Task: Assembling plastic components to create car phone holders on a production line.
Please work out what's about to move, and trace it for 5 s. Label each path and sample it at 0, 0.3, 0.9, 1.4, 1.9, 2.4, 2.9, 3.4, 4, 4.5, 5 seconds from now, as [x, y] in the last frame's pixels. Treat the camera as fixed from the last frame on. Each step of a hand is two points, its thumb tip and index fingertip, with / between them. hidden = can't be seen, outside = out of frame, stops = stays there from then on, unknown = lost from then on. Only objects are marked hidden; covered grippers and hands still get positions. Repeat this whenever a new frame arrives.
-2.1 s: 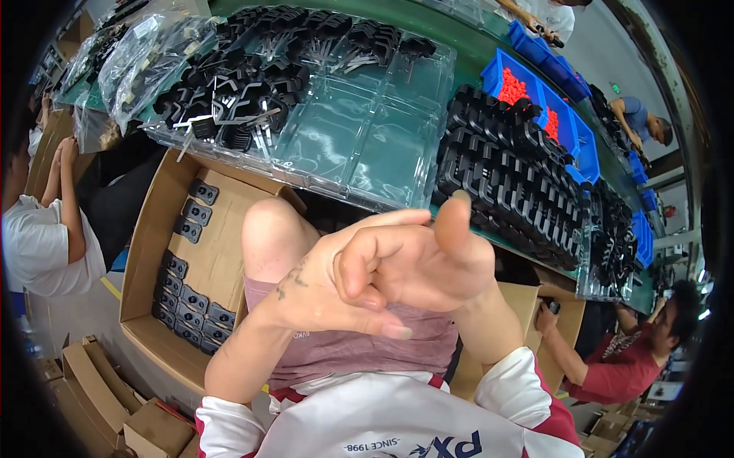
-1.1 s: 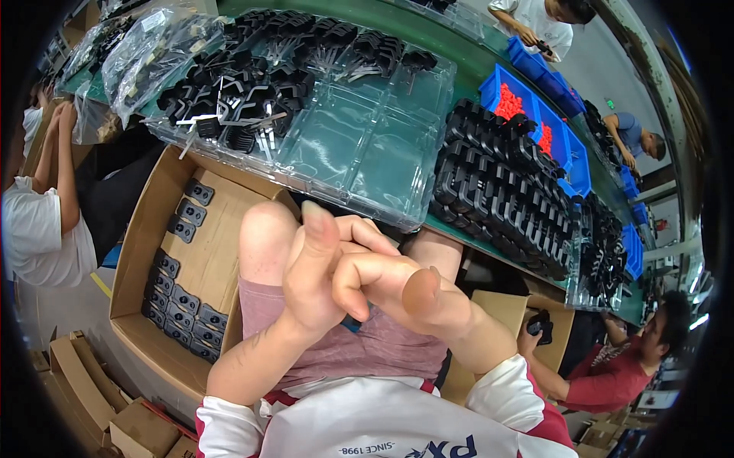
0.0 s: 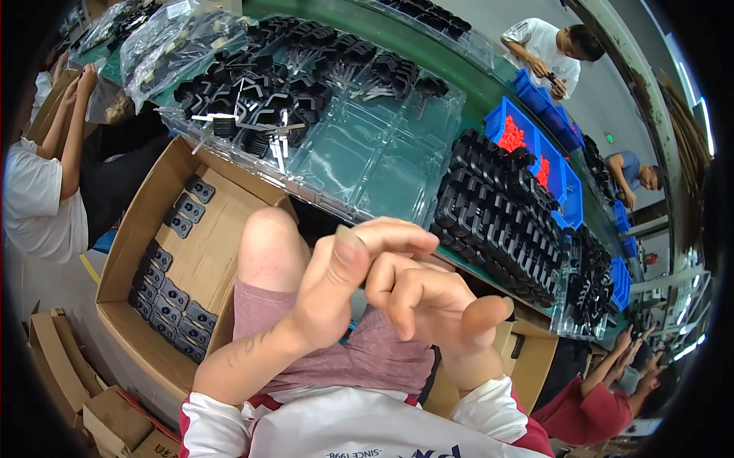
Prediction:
left hand: [348, 229]/[431, 255] [341, 300]/[438, 301] [386, 315]/[426, 314] [381, 306]/[422, 310] [372, 324]/[420, 309] [414, 353]/[425, 313] [398, 402]/[420, 331] [411, 386]/[417, 328] [381, 384]/[405, 326] [368, 375]/[417, 319] [347, 357]/[421, 318]
right hand: [517, 303]/[396, 337] [486, 372]/[383, 356] [415, 434]/[365, 370] [391, 433]/[357, 368] [378, 428]/[352, 371] [389, 411]/[351, 364] [369, 439]/[346, 377] [373, 439]/[339, 374] [360, 431]/[331, 371] [358, 423]/[341, 369] [348, 425]/[338, 367]

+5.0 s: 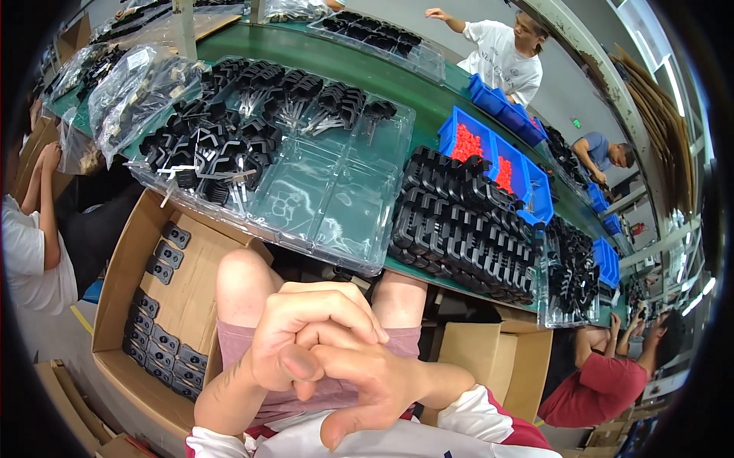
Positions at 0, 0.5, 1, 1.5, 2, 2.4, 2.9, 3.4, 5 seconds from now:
left hand: [287, 380]/[374, 341] [348, 448]/[403, 352] [337, 442]/[372, 356] [335, 455]/[386, 366] [317, 443]/[363, 377] [325, 445]/[359, 380] [331, 439]/[367, 375] [343, 427]/[387, 360] [362, 436]/[396, 354]
right hand: [318, 442]/[304, 391] [350, 451]/[321, 407] [309, 452]/[299, 397] [317, 449]/[305, 410] [305, 452]/[293, 414] unknown

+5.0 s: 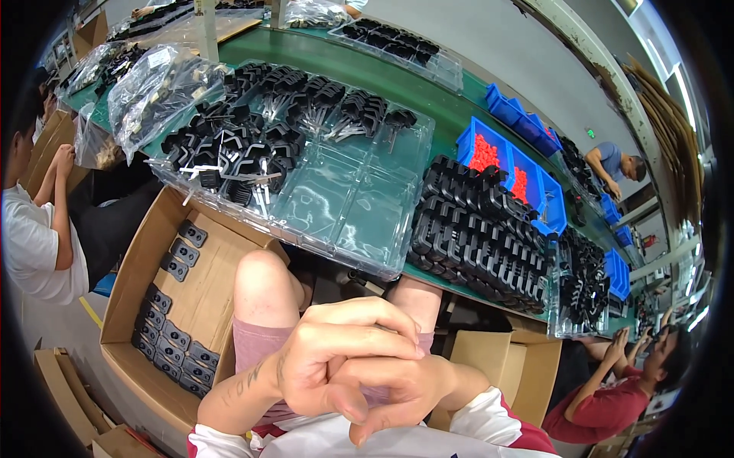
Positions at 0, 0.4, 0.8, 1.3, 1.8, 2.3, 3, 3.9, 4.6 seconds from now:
left hand: [382, 431]/[416, 354] [357, 440]/[390, 371] [332, 423]/[388, 371] [320, 407]/[386, 368] [328, 408]/[381, 361] [332, 412]/[377, 365] [314, 361]/[380, 367] [321, 300]/[338, 309] [327, 301]/[345, 310]
right hand: [352, 443]/[336, 405] [334, 451]/[323, 401] [331, 450]/[321, 399] [329, 445]/[318, 392] [321, 440]/[333, 392] [318, 444]/[332, 394] [320, 394]/[339, 393] [381, 331]/[410, 315] unknown

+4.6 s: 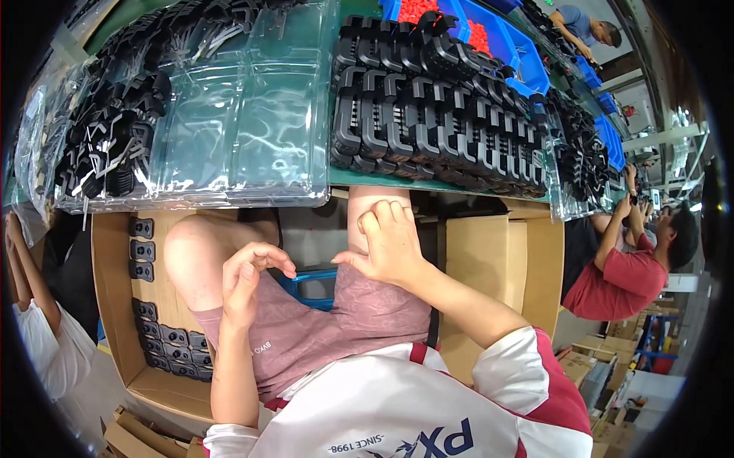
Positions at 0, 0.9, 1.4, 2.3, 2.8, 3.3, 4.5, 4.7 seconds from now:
left hand: [250, 263]/[285, 258] [427, 293]/[415, 251] [463, 277]/[463, 241] [463, 270]/[451, 251] [462, 270]/[450, 250] [464, 265]/[448, 246] [477, 253]/[465, 256] [474, 246]/[463, 252]

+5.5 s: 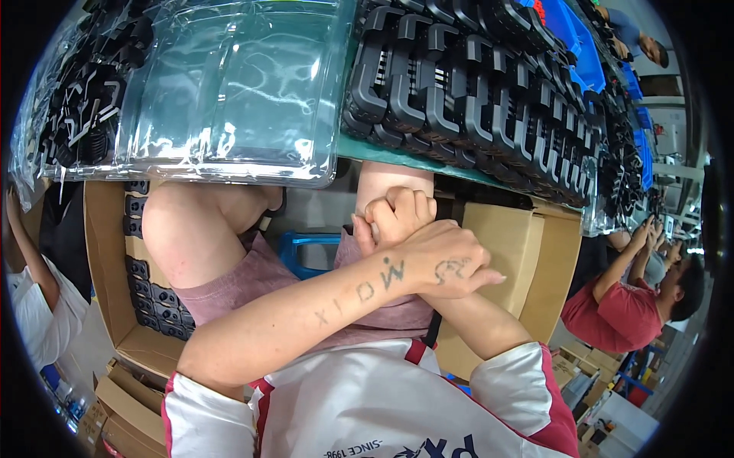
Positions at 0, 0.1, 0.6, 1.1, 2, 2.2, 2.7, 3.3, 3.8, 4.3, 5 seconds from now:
left hand: [488, 265]/[463, 258] [490, 264]/[466, 261] [491, 261]/[460, 261] [494, 262]/[462, 261] [484, 279]/[457, 268] [491, 271]/[459, 262] [476, 274]/[448, 265] [475, 276]/[445, 266] [481, 271]/[448, 263] [482, 267]/[448, 260] [500, 287]/[470, 270]
right hand: [361, 220]/[376, 219] [360, 223]/[375, 220] [361, 225]/[378, 215] [362, 224]/[379, 214] [360, 231]/[377, 218] [360, 227]/[377, 213] [350, 230]/[369, 213] [349, 231]/[367, 213] [350, 231]/[367, 215] [354, 230]/[370, 216] [369, 226]/[386, 217]

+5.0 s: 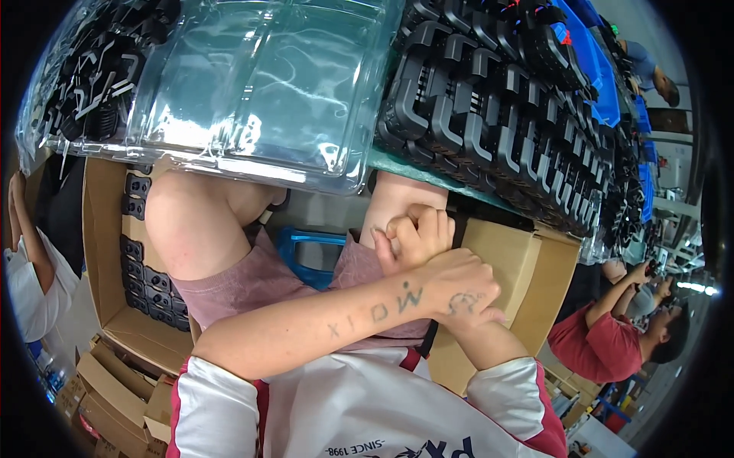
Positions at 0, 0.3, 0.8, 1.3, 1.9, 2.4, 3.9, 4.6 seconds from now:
black plastic base plate: hidden hidden hidden hidden [177, 303] [177, 303] [200, 290] [200, 291]
left hand: [499, 305]/[472, 286] [500, 310]/[475, 290] [476, 305]/[450, 290] [480, 302]/[453, 287] [352, 350]/[352, 342] [152, 278]/[165, 281] [198, 297]/[190, 289] [196, 296]/[189, 288]
right hand: [379, 234]/[396, 227] [386, 248]/[403, 238] [364, 250]/[382, 231] [374, 260]/[388, 247] [395, 248]/[404, 251] outside outside outside

